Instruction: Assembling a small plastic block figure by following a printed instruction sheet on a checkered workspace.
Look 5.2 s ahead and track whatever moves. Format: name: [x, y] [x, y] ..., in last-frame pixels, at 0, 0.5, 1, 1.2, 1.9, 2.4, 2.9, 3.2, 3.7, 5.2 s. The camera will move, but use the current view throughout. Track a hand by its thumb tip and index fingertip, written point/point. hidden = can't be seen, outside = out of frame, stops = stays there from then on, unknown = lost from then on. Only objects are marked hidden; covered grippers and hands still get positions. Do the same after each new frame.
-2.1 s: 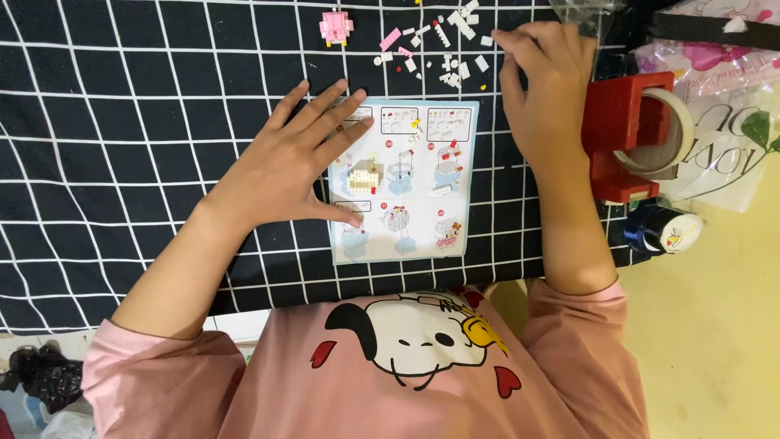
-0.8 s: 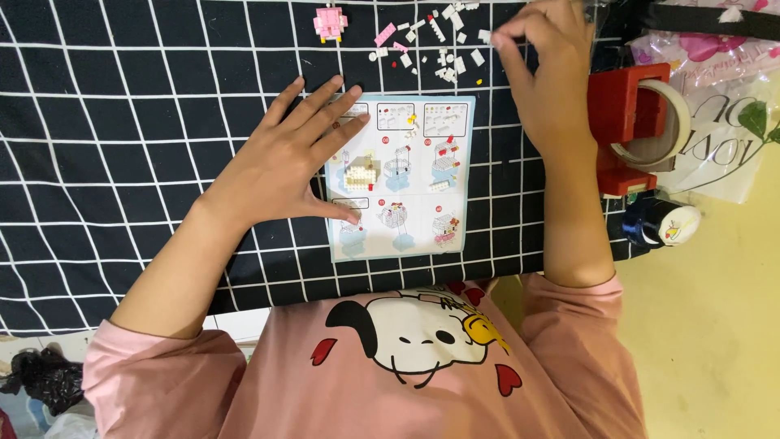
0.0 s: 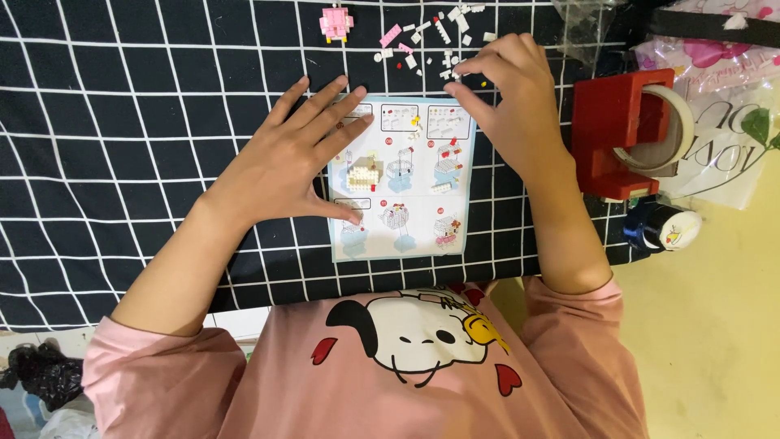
tiny white block piece: hidden [474, 43] [473, 91] [472, 111] [454, 115] hidden hidden hidden hidden hidden
right hand: [448, 85]/[458, 68] [481, 40]/[478, 36] [476, 93]/[480, 89] [476, 118]/[474, 112] [455, 118]/[455, 112] [505, 50]/[495, 48] [491, 4]/[489, 13] unknown

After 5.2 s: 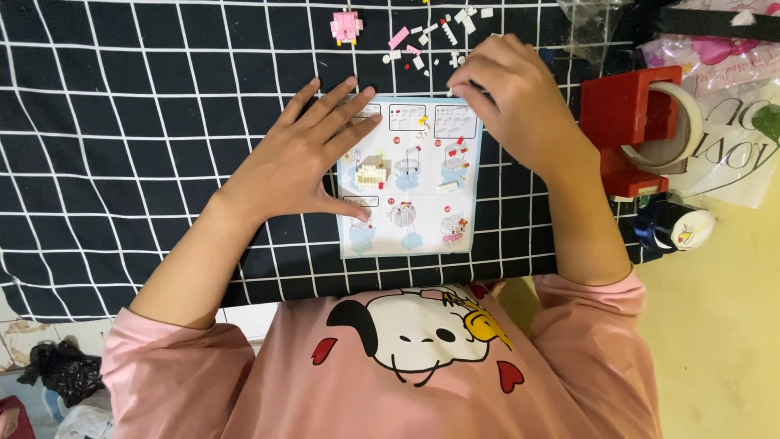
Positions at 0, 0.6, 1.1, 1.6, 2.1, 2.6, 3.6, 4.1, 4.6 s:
tiny white block piece: [450, 93] [435, 134] hidden hidden hidden hidden hidden hidden hidden
tiny white block piece: hidden hidden hidden hidden [447, 77] [444, 135] hidden hidden hidden
right hand: [456, 86]/[457, 88] [445, 133]/[449, 147] [538, 68]/[525, 64] [477, 70]/[471, 56] [452, 80]/[457, 74] [449, 142]/[453, 143] [501, 125]/[484, 117] [485, 42]/[483, 37] [499, 22]/[504, 23]

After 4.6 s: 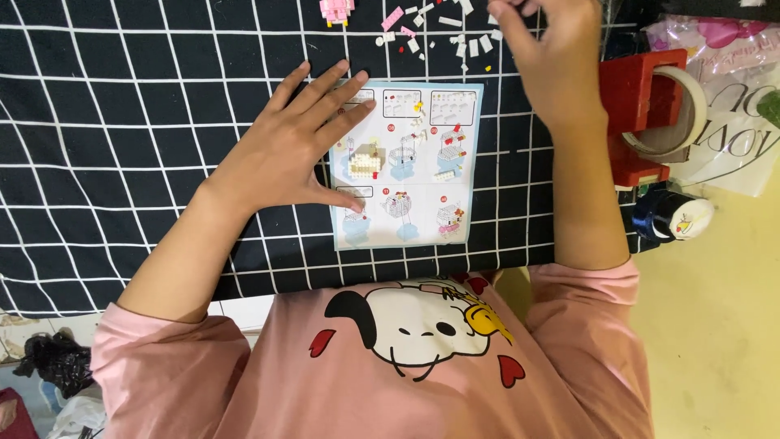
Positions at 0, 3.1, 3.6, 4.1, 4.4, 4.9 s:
thin white block strip: hidden hidden [421, 8] [451, 138] [436, 143] [438, 145]
left hand: [364, 211]/[371, 102] [362, 218]/[368, 105] [361, 217]/[370, 108] [101, 316]/[85, 285] [75, 372]/[60, 344] [283, 313]/[226, 309]

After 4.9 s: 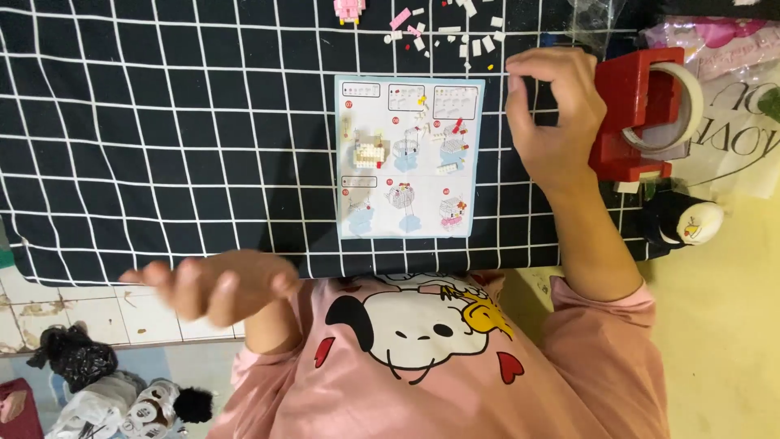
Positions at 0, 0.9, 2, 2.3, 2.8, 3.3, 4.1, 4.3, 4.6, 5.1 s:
small white brick: [498, 37] [498, 37] [498, 37] [498, 37] [498, 37] [498, 37] [485, 27] [481, 25] [476, 21] [426, 111]
left hand: [277, 287]/[221, 273] [280, 219]/[254, 193] [280, 217]/[258, 192] [278, 215]/[256, 190] [279, 212]/[259, 189] [277, 212]/[257, 188] [273, 217]/[254, 189] [263, 216]/[247, 187] [263, 216]/[247, 188] [282, 197]/[269, 175]
right hand: [516, 76]/[507, 72] [514, 49]/[502, 26] [508, 34]/[503, 17] [511, 51]/[478, 17] [508, 45]/[489, 24] [503, 52]/[501, 29] unknown

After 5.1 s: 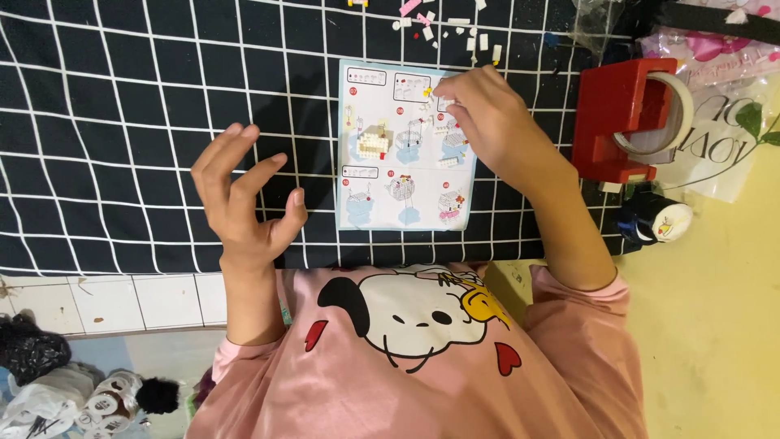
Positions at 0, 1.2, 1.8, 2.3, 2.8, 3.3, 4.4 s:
white rectangular brick: [496, 52] [496, 52] [496, 52] [496, 52] [496, 52] [496, 52] [473, 114]
left hand: [295, 185]/[279, 161] [360, 208]/[338, 147] [361, 209]/[336, 147] [362, 209]/[342, 152] stops
right hand: [451, 109]/[442, 100] [410, 85]/[385, 68] [485, 48]/[475, 38] [485, 119]/[483, 115] [504, 72]/[500, 47] [501, 70]/[497, 42] [477, 122]/[476, 111]

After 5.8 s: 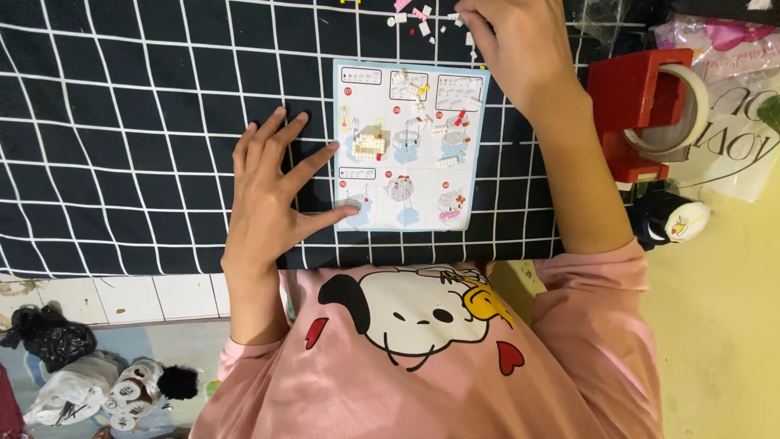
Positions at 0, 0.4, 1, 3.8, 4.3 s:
small white block plate: [459, 21] [480, 27] [460, 139] hidden hidden
right hand: [468, 8]/[465, 13] [486, 28]/[487, 38] [467, 149]/[459, 145] [483, 374]/[490, 370] [542, 215]/[506, 194]

